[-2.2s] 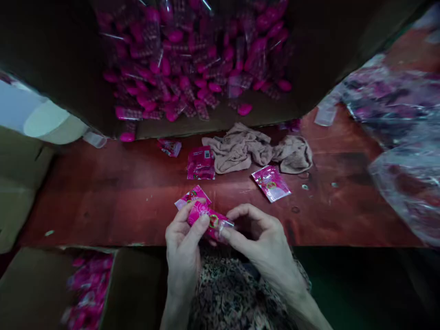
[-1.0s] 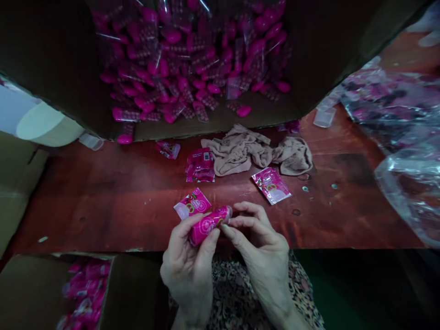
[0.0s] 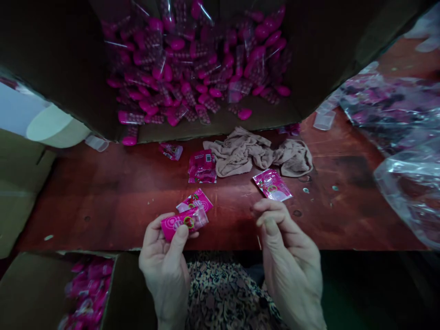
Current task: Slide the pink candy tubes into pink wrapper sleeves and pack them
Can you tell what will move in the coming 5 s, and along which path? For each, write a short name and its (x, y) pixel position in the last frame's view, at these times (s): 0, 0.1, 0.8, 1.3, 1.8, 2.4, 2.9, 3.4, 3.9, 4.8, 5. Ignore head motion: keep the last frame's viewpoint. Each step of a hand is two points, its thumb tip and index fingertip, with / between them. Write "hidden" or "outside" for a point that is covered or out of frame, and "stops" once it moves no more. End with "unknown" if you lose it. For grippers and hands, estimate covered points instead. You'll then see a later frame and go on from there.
pink candy tube in a pink wrapper sleeve: (184, 222) (189, 224) (204, 236) (213, 237) (211, 235) (212, 233) (195, 229) (199, 238) (192, 239) hidden hidden
left hand: (185, 222)/(173, 217) (188, 224)/(175, 218) (207, 240)/(194, 230) (212, 242)/(205, 235) (212, 238)/(200, 228) (206, 229)/(201, 221) (191, 228)/(185, 218) (195, 232)/(192, 225) (186, 231)/(184, 222) (137, 261)/(130, 244) (185, 216)/(182, 202)
right hand: (265, 219)/(257, 230) (241, 227)/(227, 228) (217, 234)/(225, 240) (229, 236)/(232, 239) (259, 214)/(257, 218) (235, 215)/(220, 212) unknown

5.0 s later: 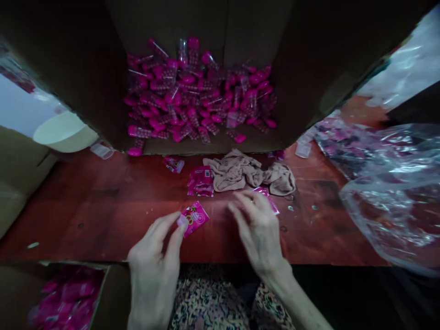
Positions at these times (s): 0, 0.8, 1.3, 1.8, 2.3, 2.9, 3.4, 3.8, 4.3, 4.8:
pink printed wrapper sleeve: (201, 182) (201, 182) (201, 182) (192, 222) (192, 223) (195, 233) (198, 231) (193, 226) (169, 216) (163, 210)
left hand: (189, 223)/(187, 210) (221, 163)/(224, 159) (177, 200)/(177, 196) (187, 228)/(188, 223) (189, 222)/(183, 222) (203, 231)/(196, 223) (201, 226)/(197, 222) (199, 225)/(193, 219) (173, 211)/(172, 210) (166, 205)/(160, 203)
right hand: (235, 201)/(230, 192) (250, 171)/(245, 163) (191, 214)/(195, 221) (195, 237)/(191, 239) (204, 228)/(204, 231) (204, 236)/(196, 242) (208, 239)/(202, 240) (211, 229)/(201, 237) (219, 170)/(216, 170) (235, 132)/(239, 126)

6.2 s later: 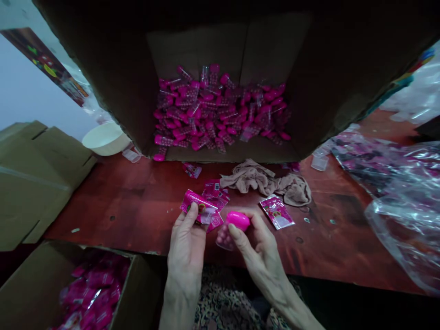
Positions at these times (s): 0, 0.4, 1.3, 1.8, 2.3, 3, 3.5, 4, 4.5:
pink printed wrapper sleeve: (199, 207) (208, 211) (219, 215) (210, 213) (210, 213) (226, 208) (230, 204) (232, 208) (234, 205)
clear candy tube with pink cap: (232, 229) (231, 236) (244, 217) (245, 223) (241, 235) (238, 234) (241, 234) (242, 232) (242, 230)
left hand: (197, 201)/(198, 201) (208, 205)/(209, 205) (226, 211)/(223, 211) (211, 205)/(207, 210) (210, 205)/(209, 210) (231, 214)/(225, 204) (235, 215)/(226, 205) (233, 213)/(229, 214) (240, 215)/(237, 211)
right hand: (233, 225)/(232, 220) (230, 231)/(228, 225) (238, 222)/(233, 220) (245, 227)/(246, 213) (239, 237)/(245, 219) (238, 239)/(242, 218) (237, 238)/(241, 221) (241, 236)/(238, 222) (242, 233)/(236, 222)

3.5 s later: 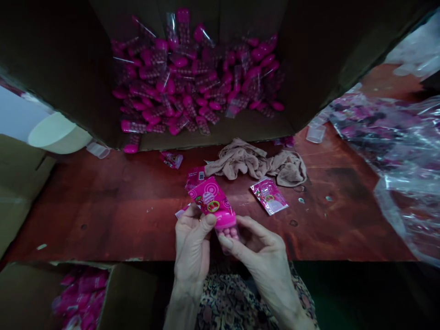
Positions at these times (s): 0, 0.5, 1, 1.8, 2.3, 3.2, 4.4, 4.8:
pink printed wrapper sleeve: (211, 199) (214, 204) (216, 199) (218, 202) (217, 200) (216, 202) (212, 213) (216, 227)
clear candy tube with pink cap: (228, 230) (229, 228) (230, 225) (230, 227) (230, 228) (229, 227) (236, 238) (239, 253)
left hand: (217, 213)/(208, 200) (215, 211)/(212, 211) (224, 211)/(221, 205) (229, 215)/(231, 218) (225, 215)/(229, 220) (219, 215)/(219, 210) (213, 234)/(233, 215) (238, 243)/(251, 234)
right hand: (222, 238)/(226, 216) (226, 234)/(222, 219) (228, 231)/(220, 219) (227, 236)/(230, 217) (230, 233)/(233, 218) (227, 234)/(230, 215) (240, 245)/(228, 251) (244, 261)/(231, 232)

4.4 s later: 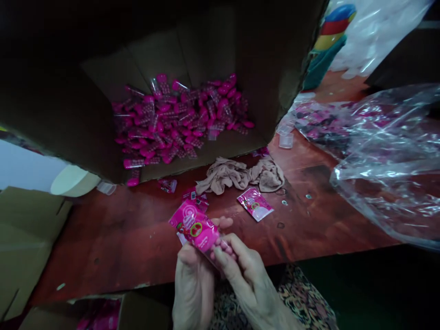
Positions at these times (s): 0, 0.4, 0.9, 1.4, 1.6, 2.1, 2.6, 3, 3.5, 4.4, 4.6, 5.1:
pink printed wrapper sleeve: (195, 226) (199, 238) (195, 235) (206, 240) (203, 237) (200, 237) hidden hidden hidden hidden hidden hidden
clear candy tube with pink cap: (215, 245) (219, 258) (210, 251) (217, 253) (213, 254) (210, 248) hidden hidden hidden hidden hidden hidden
pink printed wrapper sleeve: hidden hidden hidden hidden hidden hidden (189, 202) (189, 202) (189, 202) (188, 202) (185, 202) (186, 217)
left hand: (191, 242)/(213, 226) (216, 248)/(228, 240) (197, 251)/(217, 239) (210, 248)/(217, 236) (205, 241)/(219, 231) (206, 241)/(217, 234) (78, 318)/(107, 292) (216, 181)/(221, 179) (176, 183)/(178, 179) (182, 204)/(184, 199) (181, 205)/(182, 201) (199, 220)/(196, 219)
right hand: (218, 250)/(213, 259) (223, 263)/(213, 241) (215, 254)/(211, 267) (220, 263)/(216, 242) (207, 269)/(208, 274) (203, 262)/(205, 272) (234, 177)/(231, 177) (232, 176)/(233, 178) (239, 174)/(235, 173) (196, 222)/(196, 223) (194, 208)/(194, 208) (198, 221)/(191, 219)

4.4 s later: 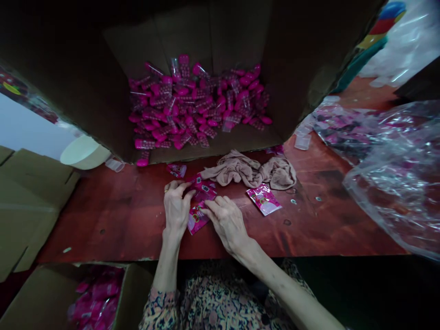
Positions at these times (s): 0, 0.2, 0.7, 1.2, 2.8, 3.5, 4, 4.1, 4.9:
pink printed wrapper sleeve: (199, 187) (199, 186) (201, 199) (196, 197) (157, 202) (176, 198) (185, 195) (185, 195) (193, 187)
clear candy tube with pink cap: hidden hidden hidden hidden (205, 149) (209, 205) (213, 206) (213, 208) (219, 210)
left hand: (192, 189)/(194, 184) (192, 189)/(193, 186) (211, 204)/(208, 204) (196, 200)/(195, 198) (160, 197)/(154, 202) (177, 191)/(178, 194) (189, 191)/(188, 188) (192, 192)/(189, 189) (197, 192)/(195, 191)
right hand: (204, 207)/(204, 208) (206, 194)/(205, 194) (211, 205)/(203, 203) (203, 206)/(204, 201) (201, 150)/(207, 146) (212, 216)/(210, 199) (221, 214)/(215, 198) (220, 217)/(215, 200) (222, 219)/(221, 204)

